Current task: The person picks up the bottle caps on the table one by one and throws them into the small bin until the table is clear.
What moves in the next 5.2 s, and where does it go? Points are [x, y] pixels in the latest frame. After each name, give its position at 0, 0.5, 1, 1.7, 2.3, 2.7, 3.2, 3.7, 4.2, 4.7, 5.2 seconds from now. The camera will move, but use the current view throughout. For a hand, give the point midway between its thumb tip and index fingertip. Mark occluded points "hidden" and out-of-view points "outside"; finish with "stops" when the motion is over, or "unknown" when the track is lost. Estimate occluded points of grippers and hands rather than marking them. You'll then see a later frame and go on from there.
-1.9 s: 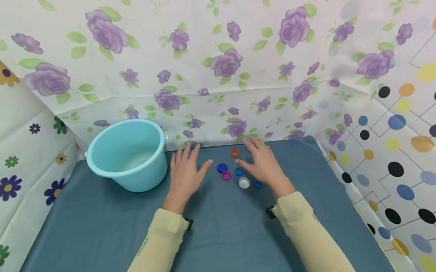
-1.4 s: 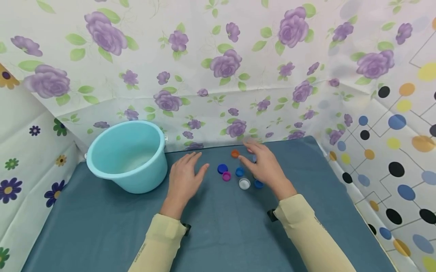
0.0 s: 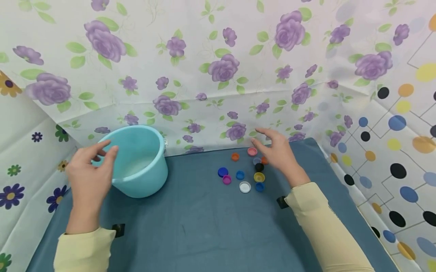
orange bottle cap: [264, 160] [264, 160] [264, 160] [264, 160] [264, 160] [264, 160] [264, 160] [265, 159] [266, 159] [266, 160] [267, 152]
left hand: [114, 144] [88, 157] [90, 161] [89, 164] [90, 165] [90, 166] [90, 165] [90, 166] [93, 167] stops
right hand: [250, 135] [258, 133] [260, 135] [264, 138] [266, 150] [267, 156] [265, 161] [261, 161] unknown

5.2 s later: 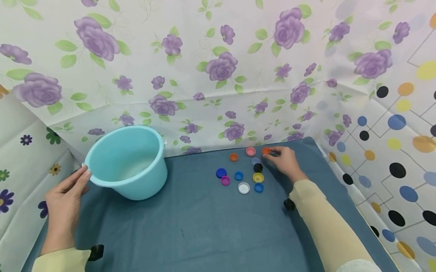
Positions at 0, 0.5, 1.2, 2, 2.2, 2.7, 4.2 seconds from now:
orange bottle cap: [266, 152] [253, 141] [226, 128] [173, 128] [157, 128] [127, 139] [118, 151]
right hand: [261, 153] [248, 144] [222, 131] [172, 132] [157, 133] [128, 143] [119, 155]

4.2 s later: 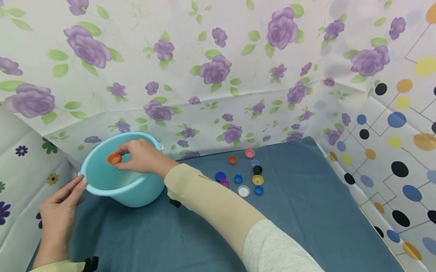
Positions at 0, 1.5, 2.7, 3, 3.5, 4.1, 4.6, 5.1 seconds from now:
orange bottle cap: [114, 159] [130, 180] stops
right hand: [115, 162] [201, 132] [259, 152] [254, 159] [253, 167] [257, 164] [258, 161] [257, 159]

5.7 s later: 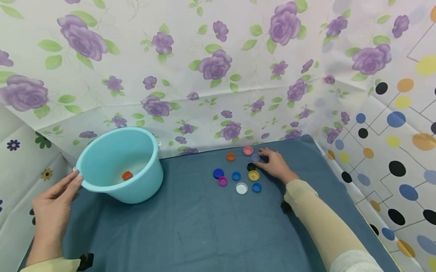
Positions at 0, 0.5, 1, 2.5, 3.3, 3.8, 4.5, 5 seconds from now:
translucent pale blue bottle cap: [255, 158] [255, 158] [256, 158] [209, 130] [143, 132] [119, 146] [113, 156] hidden
right hand: [252, 158] [252, 159] [252, 159] [207, 131] [144, 134] [121, 147] [115, 157] [116, 158]

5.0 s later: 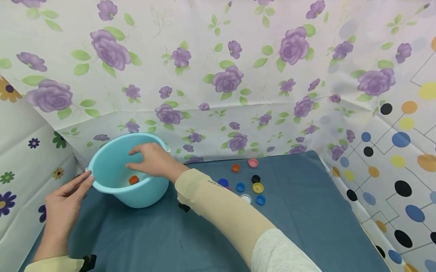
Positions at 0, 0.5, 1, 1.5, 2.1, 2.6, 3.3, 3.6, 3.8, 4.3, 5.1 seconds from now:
right hand: [127, 161] [129, 159] [152, 145] [201, 139] [246, 154] [260, 169] [257, 177] [253, 178] stops

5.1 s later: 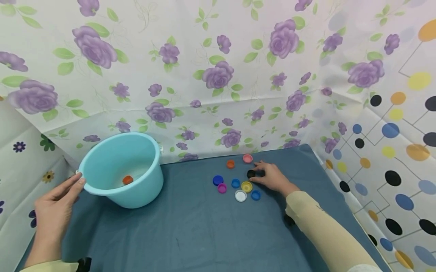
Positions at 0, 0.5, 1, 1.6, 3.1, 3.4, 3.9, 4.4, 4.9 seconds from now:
black bottle cap: [251, 174] [243, 158] [218, 141] [187, 136] [125, 150] [123, 153] [131, 173] hidden hidden
right hand: [247, 173] [239, 158] [216, 143] [185, 139] [127, 153] [123, 157] [122, 158] [124, 157] [142, 145]

